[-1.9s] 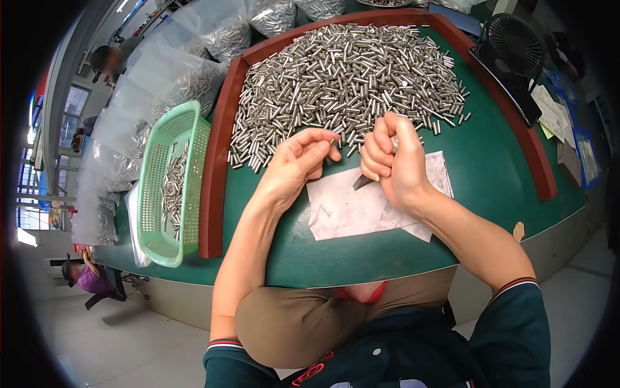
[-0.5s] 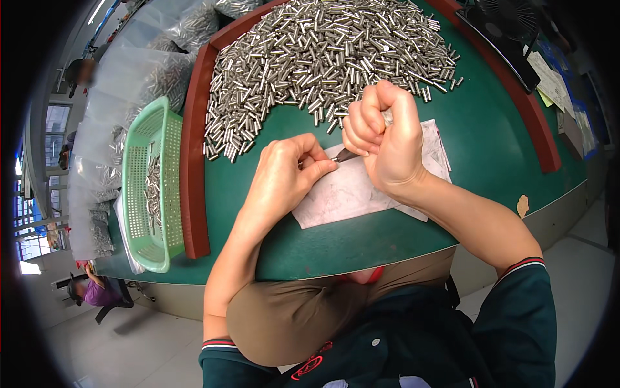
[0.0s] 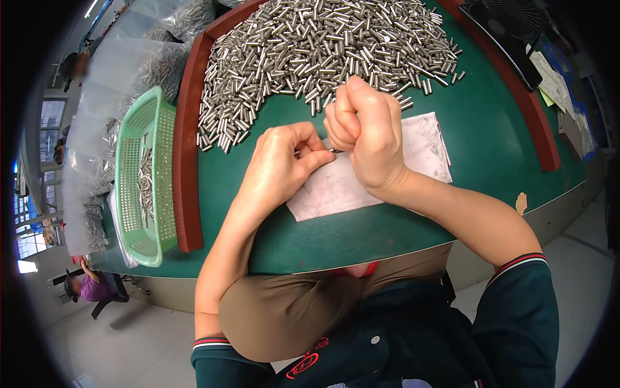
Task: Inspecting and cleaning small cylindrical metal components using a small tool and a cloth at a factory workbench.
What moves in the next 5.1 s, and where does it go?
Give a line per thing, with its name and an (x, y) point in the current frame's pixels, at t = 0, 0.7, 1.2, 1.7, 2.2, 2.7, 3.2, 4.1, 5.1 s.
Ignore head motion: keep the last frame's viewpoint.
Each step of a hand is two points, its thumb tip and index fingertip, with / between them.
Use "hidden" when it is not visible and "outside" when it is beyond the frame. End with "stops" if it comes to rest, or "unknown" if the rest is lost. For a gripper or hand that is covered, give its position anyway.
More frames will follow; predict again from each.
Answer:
small metal cylinder: (331, 150) (300, 122) (296, 121) hidden hidden hidden hidden hidden hidden
small metal cylinder: hidden hidden hidden hidden hidden (303, 114) (305, 118) (331, 157) (331, 155)
left hand: (325, 157)/(311, 157) (293, 116)/(309, 116) (289, 116)/(305, 113) (316, 117)/(301, 113) (313, 117)/(304, 114) (296, 117)/(301, 110) (299, 115)/(308, 118) (325, 161)/(312, 161) (323, 159)/(310, 159)
right hand: (354, 78)/(361, 128) (368, 82)/(374, 126) (364, 84)/(375, 122) (367, 77)/(374, 123) (364, 79)/(374, 122) (366, 75)/(373, 119) (365, 78)/(373, 120) (378, 84)/(382, 119) (345, 94)/(357, 139)

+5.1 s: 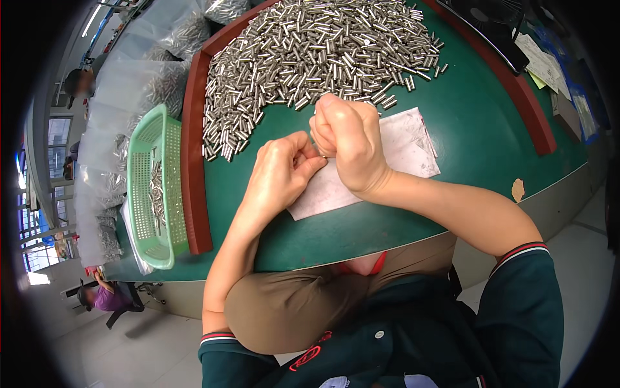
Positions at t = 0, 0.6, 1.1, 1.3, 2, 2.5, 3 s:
small metal cylinder: (324, 156) (320, 151) (294, 139) (292, 137) hidden hidden hidden
handful of metal cylinders: hidden hidden hidden (277, 162) (278, 144) (279, 132) hidden
left hand: (317, 160)/(304, 161) (315, 155)/(304, 157) (284, 136)/(297, 134) (282, 135)/(298, 131) (322, 128)/(311, 127) (297, 126)/(298, 124) (295, 124)/(304, 122)
right hand: (323, 99)/(339, 139) (335, 82)/(351, 120) (342, 83)/(360, 121) (345, 81)/(360, 117) (348, 79)/(360, 113) (349, 77)/(362, 111) (350, 74)/(362, 113)

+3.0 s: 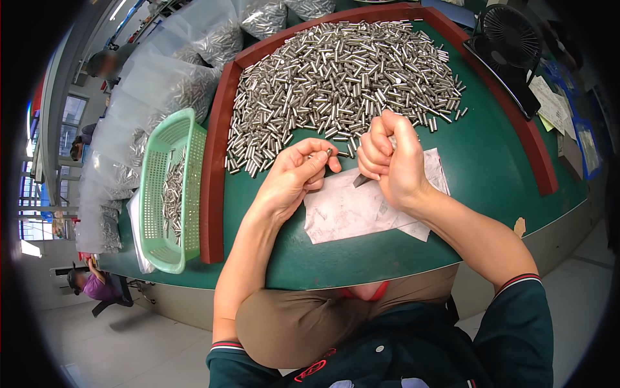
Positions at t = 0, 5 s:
left hand: (323, 152)/(332, 151) (301, 134)/(312, 147)

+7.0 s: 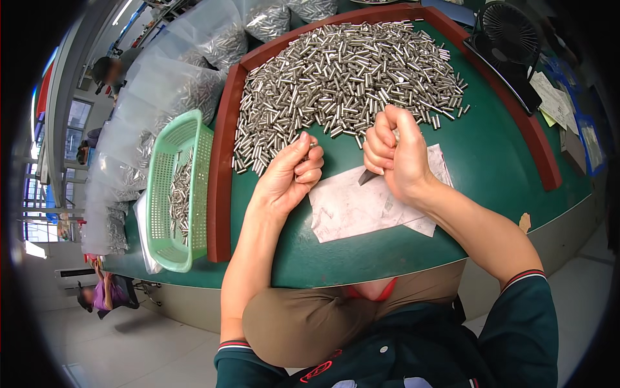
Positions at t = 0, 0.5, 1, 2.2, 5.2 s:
left hand: (296, 132)/(306, 144) (155, 156)/(153, 157) (332, 144)/(330, 135) (286, 132)/(303, 130) (332, 146)/(327, 138)

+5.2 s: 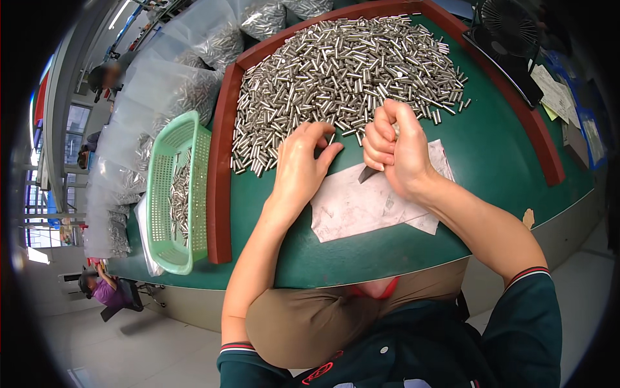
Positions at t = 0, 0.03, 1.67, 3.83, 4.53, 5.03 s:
left hand: (332, 143)/(327, 135) (332, 143)/(327, 135) (309, 142)/(320, 146) (313, 147)/(322, 145) (317, 150)/(326, 149) (295, 128)/(312, 146)

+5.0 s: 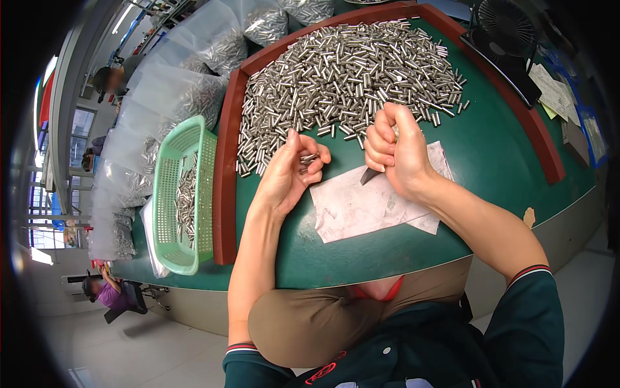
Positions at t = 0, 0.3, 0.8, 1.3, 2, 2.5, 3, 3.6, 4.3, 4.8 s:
left hand: (298, 132)/(314, 150) (321, 139)/(314, 137) (308, 145)/(317, 148) (297, 140)/(306, 152) (311, 147)/(318, 150) (316, 149)/(326, 152) (313, 145)/(328, 152) (317, 129)/(311, 137) (309, 148)/(316, 147) (307, 145)/(319, 149)

